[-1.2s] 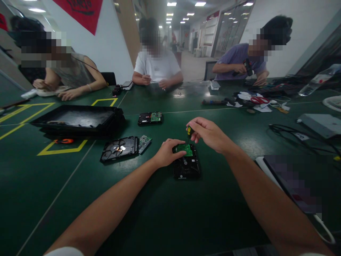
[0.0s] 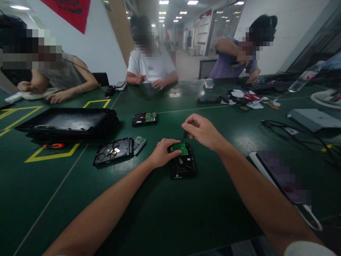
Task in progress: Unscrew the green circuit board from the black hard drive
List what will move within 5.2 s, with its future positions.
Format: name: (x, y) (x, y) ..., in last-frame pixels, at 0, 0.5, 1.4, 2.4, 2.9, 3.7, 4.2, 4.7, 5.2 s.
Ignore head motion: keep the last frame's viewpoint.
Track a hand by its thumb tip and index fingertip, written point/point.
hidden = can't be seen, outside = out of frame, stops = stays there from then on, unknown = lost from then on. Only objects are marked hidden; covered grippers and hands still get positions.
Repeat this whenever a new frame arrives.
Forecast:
right hand: (182, 124)/(186, 127) (182, 124)/(178, 125) (183, 123)/(180, 124) (181, 124)/(183, 127) (184, 121)/(180, 127) (184, 121)/(180, 126) (183, 123)/(185, 126) (184, 121)/(179, 125) (184, 124)/(184, 127)

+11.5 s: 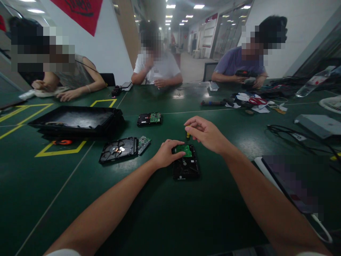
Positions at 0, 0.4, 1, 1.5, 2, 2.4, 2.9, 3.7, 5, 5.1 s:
small black and yellow screwdriver: (188, 134) (189, 135) (190, 125) (196, 130) stops
right hand: (186, 128)/(186, 128) (187, 127)/(186, 129) (188, 129)/(188, 118) (194, 135)/(199, 121) (192, 139)/(199, 124) stops

